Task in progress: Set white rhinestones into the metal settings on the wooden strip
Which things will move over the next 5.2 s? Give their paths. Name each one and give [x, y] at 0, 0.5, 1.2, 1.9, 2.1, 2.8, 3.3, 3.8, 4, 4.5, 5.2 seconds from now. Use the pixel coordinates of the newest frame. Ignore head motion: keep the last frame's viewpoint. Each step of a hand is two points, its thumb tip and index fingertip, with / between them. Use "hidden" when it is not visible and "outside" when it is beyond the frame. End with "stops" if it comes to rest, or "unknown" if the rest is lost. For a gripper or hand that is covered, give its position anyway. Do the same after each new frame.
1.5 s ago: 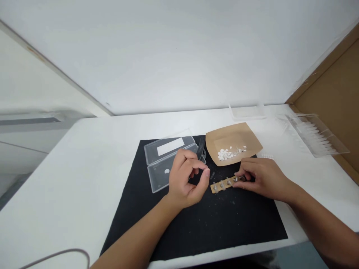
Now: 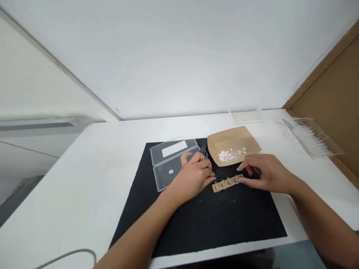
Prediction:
curved black nail file: [203, 149] [203, 149] [203, 149] [203, 149] [203, 149] [203, 149] [203, 149] [203, 149] [199, 157] [196, 152] [221, 159]
small clear nail tip: hidden hidden hidden [228, 172] [231, 175] [235, 181] [232, 181] [231, 169] [235, 164] [237, 161] [234, 151]
left hand: [214, 177]/[213, 177] [213, 176]/[221, 175] [212, 177]/[214, 178] [229, 174]/[227, 174] [232, 177]/[225, 177] [232, 186]/[237, 181] [227, 184]/[234, 182] [220, 170]/[220, 167] [203, 160]/[198, 156] [198, 156]/[196, 154] [224, 163]/[227, 160]
right hand: [241, 181]/[240, 172] [240, 178]/[240, 171] [240, 176]/[239, 170] [228, 180]/[226, 170] [228, 183]/[225, 173] [237, 183]/[238, 184] [233, 187]/[235, 184] [234, 171]/[236, 175] [237, 165]/[239, 168] [237, 162]/[240, 165] [237, 153]/[239, 155]

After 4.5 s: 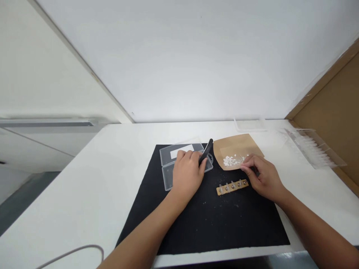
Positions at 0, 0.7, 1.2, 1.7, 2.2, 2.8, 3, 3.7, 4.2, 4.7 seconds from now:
curved black nail file: [203, 155] [229, 163] [229, 162] [227, 162] [228, 164] [228, 164] [228, 163] [228, 161] [203, 149] [220, 161]
small clear nail tip: [241, 166] [239, 156] [235, 159] [246, 153] [236, 155] [235, 157] [236, 154] [233, 158] [234, 166] [231, 174]
left hand: [205, 159]/[203, 157] [230, 166]/[233, 163] [229, 165]/[230, 175] [228, 165]/[231, 171] [229, 167]/[229, 180] [229, 167]/[232, 173] [228, 166]/[231, 174] [229, 166]/[229, 176] [203, 153]/[201, 150] [218, 164]/[218, 160]
right hand: [242, 167]/[245, 169] [242, 157]/[244, 160] [237, 158]/[240, 163] [246, 154]/[249, 157] [237, 157]/[240, 161] [236, 157]/[241, 164] [237, 156]/[242, 163] [234, 158]/[239, 164] [236, 165]/[243, 169] [232, 173]/[242, 179]

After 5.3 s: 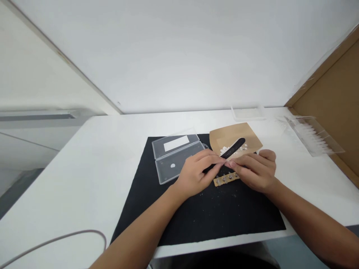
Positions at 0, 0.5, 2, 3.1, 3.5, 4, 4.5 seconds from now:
curved black nail file: [227, 154] [205, 145] [192, 153] stops
left hand: [221, 163]/[226, 163] [204, 149]/[204, 144] [230, 166]/[227, 163] [232, 168]/[220, 171] [228, 173]/[225, 175] stops
right hand: [230, 162]/[236, 170] [227, 165]/[233, 171] [230, 166]/[236, 173] [227, 172]/[231, 165] [245, 172]/[246, 160] [246, 180]/[244, 170] [246, 182]/[242, 171]

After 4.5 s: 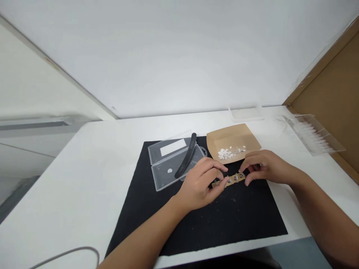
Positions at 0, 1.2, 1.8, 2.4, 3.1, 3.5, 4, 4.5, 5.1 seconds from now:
left hand: [226, 179]/[224, 182] [225, 179]/[224, 182] [226, 178]/[223, 182] [225, 177]/[224, 181] [229, 189]/[224, 181] stops
right hand: [245, 186]/[241, 174] [246, 178]/[243, 173] [244, 177]/[250, 178] [243, 176]/[250, 177] [246, 185]/[237, 172] [245, 185]/[240, 175] [243, 188]/[237, 173] [239, 183]/[238, 176] [239, 182]/[238, 175]

